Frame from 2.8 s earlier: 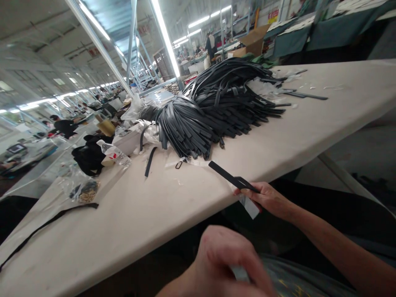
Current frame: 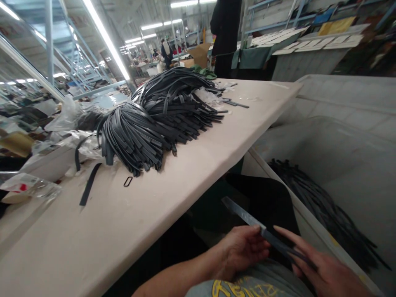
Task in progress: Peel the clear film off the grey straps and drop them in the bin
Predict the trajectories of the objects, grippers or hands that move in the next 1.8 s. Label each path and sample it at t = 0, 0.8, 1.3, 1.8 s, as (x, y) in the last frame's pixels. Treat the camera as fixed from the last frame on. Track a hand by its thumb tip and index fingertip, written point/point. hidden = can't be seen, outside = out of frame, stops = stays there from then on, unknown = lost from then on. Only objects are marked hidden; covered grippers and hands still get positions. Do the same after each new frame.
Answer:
grey strap: (272, 238) (249, 224) stops
clear plastic film strip: (241, 214) (220, 207) (226, 209) (229, 212)
left hand: (262, 231)/(266, 234) (227, 208)/(228, 212) (232, 211)/(233, 214) (237, 216)/(239, 219)
right hand: (277, 244)/(265, 224) (252, 223)/(242, 208) (252, 222)/(241, 207) (245, 219)/(237, 213)

